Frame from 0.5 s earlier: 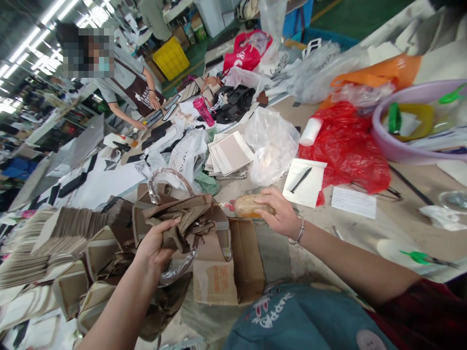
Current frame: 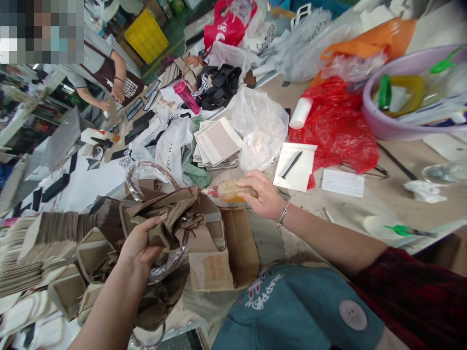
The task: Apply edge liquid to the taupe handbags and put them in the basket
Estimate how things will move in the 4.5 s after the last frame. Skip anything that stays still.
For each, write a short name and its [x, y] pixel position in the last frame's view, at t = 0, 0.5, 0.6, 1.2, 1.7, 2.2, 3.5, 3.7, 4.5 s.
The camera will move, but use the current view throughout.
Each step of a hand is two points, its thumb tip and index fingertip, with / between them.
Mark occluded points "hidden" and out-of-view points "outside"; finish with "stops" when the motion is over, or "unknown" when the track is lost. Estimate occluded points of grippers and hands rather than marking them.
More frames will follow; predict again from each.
squeeze bottle of amber liquid with red nozzle: [231, 192] [235, 192] [236, 194] [239, 198] [237, 199] [241, 206] [242, 207] [241, 210] [244, 215]
right hand: [241, 194]/[238, 186] [244, 194]/[240, 187] [244, 195]/[240, 188] [245, 199]/[242, 193] [248, 200]/[243, 191] [248, 205]/[244, 199] [248, 208]/[244, 202] [248, 208]/[244, 203] [249, 209]/[246, 205]

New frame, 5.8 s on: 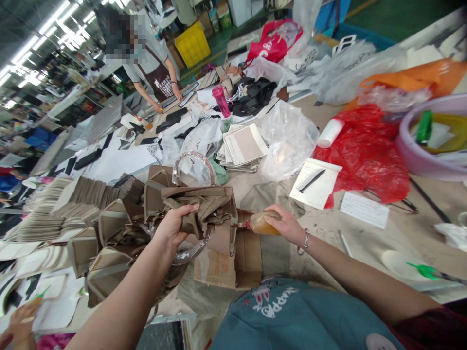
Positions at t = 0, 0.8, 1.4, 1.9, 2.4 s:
taupe handbag with plastic-wrapped handles: [199, 211] [177, 240] [207, 260] [205, 258] [206, 245]
squeeze bottle of amber liquid with red nozzle: [263, 224] [324, 260] [336, 274] [337, 280] [337, 280]
left hand: [197, 209]/[199, 205] [149, 267]/[162, 255] [218, 283]/[231, 270] [230, 295]/[234, 260] [190, 324]/[196, 327]
right hand: [267, 218]/[265, 213] [329, 259]/[325, 256] [328, 265]/[333, 248] [228, 264]/[213, 280] [222, 265]/[213, 270]

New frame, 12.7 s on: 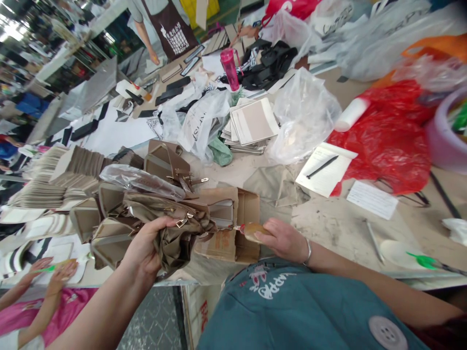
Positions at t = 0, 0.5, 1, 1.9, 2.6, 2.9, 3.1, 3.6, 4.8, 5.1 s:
taupe handbag with plastic-wrapped handles: [181, 220] [179, 221] [183, 214] [185, 203] [190, 196] [190, 195] [190, 195] [193, 191] stops
squeeze bottle of amber liquid with red nozzle: [256, 232] [256, 230] [257, 227] [258, 221] [259, 200] [257, 191] [259, 189] [262, 192] [261, 189] [261, 197]
left hand: [176, 226]/[180, 217] [176, 228]/[180, 220] [182, 214]/[186, 208] [185, 204]/[185, 198] [189, 196]/[190, 190] [187, 196]/[190, 190] [187, 196]/[190, 189] [188, 191]/[192, 184] stops
right hand: [267, 239]/[257, 237] [268, 235]/[258, 235] [268, 230]/[259, 230] [268, 223]/[261, 220] [272, 207]/[263, 203] [271, 200]/[261, 194] [273, 199]/[263, 193] [270, 202]/[267, 194] [267, 200]/[264, 189] [266, 204]/[263, 195]

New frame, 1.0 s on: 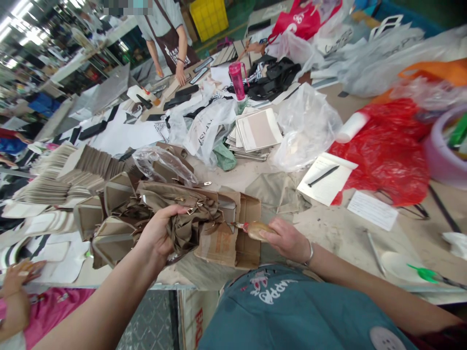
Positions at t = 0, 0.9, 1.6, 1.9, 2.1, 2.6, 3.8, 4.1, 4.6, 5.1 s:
taupe handbag with plastic-wrapped handles: [188, 214] [191, 204] [196, 197] [196, 196] [196, 196] [198, 193] stops
squeeze bottle of amber liquid with red nozzle: [259, 231] [260, 225] [263, 204] [262, 194] [263, 193] [266, 196] [264, 194] [264, 202] [262, 192] [265, 203]
left hand: [187, 214]/[192, 208] [191, 205]/[191, 199] [194, 197]/[196, 192] [193, 197]/[196, 191] [192, 197]/[196, 191] [194, 193]/[198, 186] stops
right hand: [270, 235]/[261, 234] [270, 228]/[263, 225] [275, 212]/[267, 207] [274, 204]/[266, 198] [276, 204]/[268, 196] [274, 206]/[270, 198] [270, 204]/[268, 193] [269, 209]/[266, 199] [269, 203]/[268, 191] [269, 210]/[266, 201]

